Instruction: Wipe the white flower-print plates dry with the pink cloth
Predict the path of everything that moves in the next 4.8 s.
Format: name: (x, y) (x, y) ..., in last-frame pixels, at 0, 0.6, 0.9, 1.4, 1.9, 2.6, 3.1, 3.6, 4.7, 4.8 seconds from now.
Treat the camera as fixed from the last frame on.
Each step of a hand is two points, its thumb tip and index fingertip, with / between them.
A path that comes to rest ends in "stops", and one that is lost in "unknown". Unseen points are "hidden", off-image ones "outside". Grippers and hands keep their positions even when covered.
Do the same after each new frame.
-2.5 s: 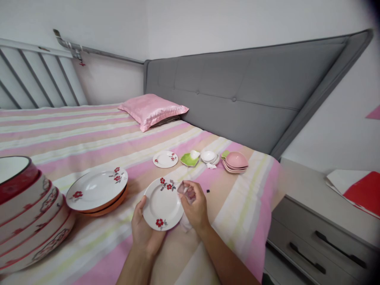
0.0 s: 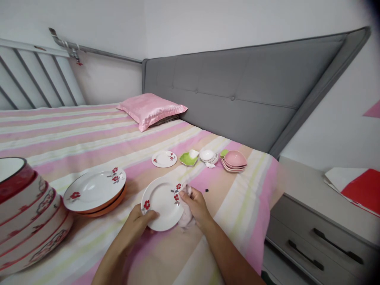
small white flower-print plate: (163, 203) (171, 192) (171, 192) (166, 199) (167, 189) (164, 197) (164, 203) (169, 194) (168, 198) (170, 193)
left hand: (161, 214)/(159, 219) (178, 207)/(175, 203) (177, 206)/(173, 223) (170, 214)/(161, 230) (165, 200)/(160, 193) (155, 204)/(155, 187) (157, 203)/(154, 190) (167, 199)/(160, 188) (165, 200)/(160, 188) (169, 200)/(164, 188)
right hand: (181, 191)/(180, 192) (188, 186)/(185, 186) (187, 187)/(185, 186) (183, 191)/(184, 190) (183, 191)/(185, 189) (180, 197)/(183, 190) (181, 196)/(184, 188) (184, 191)/(188, 185) stops

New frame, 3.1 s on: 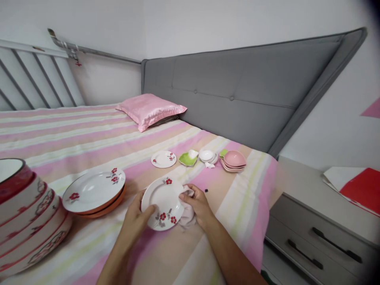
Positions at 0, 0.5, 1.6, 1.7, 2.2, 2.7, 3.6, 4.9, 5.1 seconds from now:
small white flower-print plate: (163, 203) (169, 194) (167, 198) (170, 193) (168, 194) (162, 211) (171, 191) (162, 215) (171, 197)
left hand: (157, 204)/(154, 190) (167, 199)/(159, 189) (164, 201)/(160, 189) (169, 201)/(164, 188) (168, 202)/(163, 190) (156, 214)/(157, 210) (172, 200)/(163, 182) (155, 208)/(159, 200) (164, 201)/(162, 185)
right hand: (180, 196)/(183, 188) (184, 191)/(187, 185) (184, 191)/(187, 185) (185, 189)/(188, 184) (184, 192)/(188, 187) (179, 200)/(183, 190) (186, 190)/(191, 185) (179, 200)/(183, 191) (185, 192)/(189, 186)

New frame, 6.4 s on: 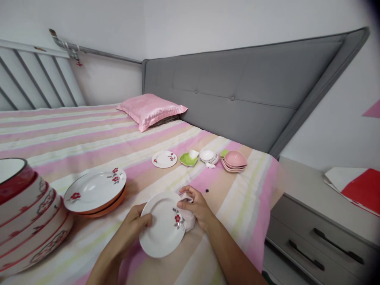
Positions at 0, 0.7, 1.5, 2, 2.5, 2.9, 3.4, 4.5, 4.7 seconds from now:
small white flower-print plate: (163, 223) (172, 195) (162, 224) (171, 199) (166, 209) (164, 232) (163, 225) (169, 211) (167, 206)
pale pink cloth: (188, 218) (190, 212) (189, 218) (191, 212) (189, 213) (190, 217) hidden (161, 196) (160, 197)
left hand: (152, 223)/(154, 223) (172, 204)/(165, 186) (152, 226)/(158, 222) (170, 204)/(166, 188) (161, 211)/(164, 199) (154, 228)/(164, 219) (153, 220)/(155, 215) (162, 201)/(166, 199) (160, 201)/(164, 197)
right hand: (177, 205)/(182, 193) (186, 191)/(191, 186) (178, 205)/(182, 193) (187, 190)/(190, 186) (183, 197)/(188, 188) (180, 202)/(184, 191) unknown

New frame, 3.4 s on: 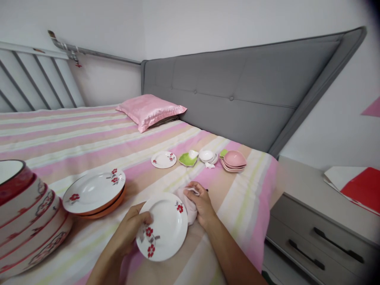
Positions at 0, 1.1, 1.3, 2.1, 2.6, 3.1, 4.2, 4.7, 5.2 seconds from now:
small white flower-print plate: (162, 226) (168, 211) (166, 207) (170, 193) (175, 197) (174, 196) (167, 187) (180, 190) (177, 199)
pale pink cloth: hidden (160, 196) (159, 198) (163, 202) (168, 197) (177, 187) (161, 204) (172, 199) (180, 197)
left hand: (152, 221)/(154, 216) (162, 202)/(165, 200) (160, 202)/(163, 198) (165, 200)/(162, 185) (170, 201)/(170, 186) (170, 200)/(169, 184) (158, 193)/(160, 185) (170, 199)/(172, 184) (180, 206)/(178, 184)

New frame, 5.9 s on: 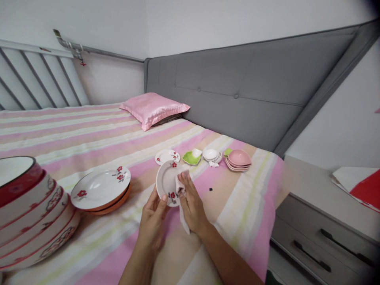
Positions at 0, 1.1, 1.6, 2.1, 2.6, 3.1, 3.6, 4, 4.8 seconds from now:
small white flower-print plate: (172, 184) (176, 183) (185, 194) (187, 196) (184, 194) (178, 196) (175, 188) (163, 183) (178, 184)
pale pink cloth: (181, 194) (168, 201) (184, 195) (192, 192) (199, 184) (179, 188) (181, 188) (174, 191) (172, 195)
left hand: (167, 194)/(162, 178) (164, 192)/(170, 181) (185, 202)/(188, 186) (188, 205)/(190, 188) (179, 198)/(179, 184) (180, 199)/(181, 185) (170, 195)/(168, 180) (159, 191)/(155, 179) (171, 195)/(170, 182)
right hand: (181, 193)/(181, 176) (172, 208)/(166, 187) (185, 197)/(186, 177) (194, 186)/(199, 169) (205, 185)/(211, 171) (181, 196)/(178, 177) (187, 194)/(180, 176) (180, 200)/(169, 185) (179, 203)/(170, 184)

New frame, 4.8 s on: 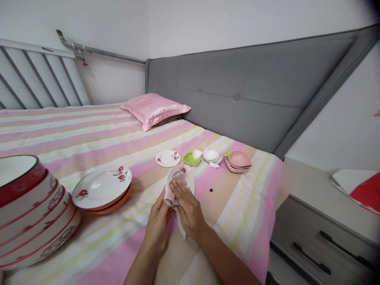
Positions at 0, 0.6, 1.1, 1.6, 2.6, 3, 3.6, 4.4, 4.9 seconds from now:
small white flower-print plate: (179, 184) (181, 190) (171, 185) (161, 181) (186, 195) (187, 191) (173, 182) (180, 191) (179, 209)
pale pink cloth: (173, 195) (182, 191) (180, 186) (167, 196) (189, 190) (193, 182) (187, 198) (196, 207) (193, 205)
left hand: (172, 195)/(171, 182) (176, 196)/(177, 183) (163, 192)/(164, 180) (154, 189)/(156, 185) (186, 201)/(188, 186) (181, 199)/(182, 184) (166, 193)/(165, 180) (173, 201)/(162, 176) (171, 211)/(173, 204)
right hand: (179, 203)/(171, 184) (186, 194)/(182, 176) (185, 195)/(178, 179) (175, 206)/(163, 194) (194, 190)/(192, 172) (198, 186)/(199, 168) (188, 188)/(189, 174) (189, 190)/(187, 188) unknown

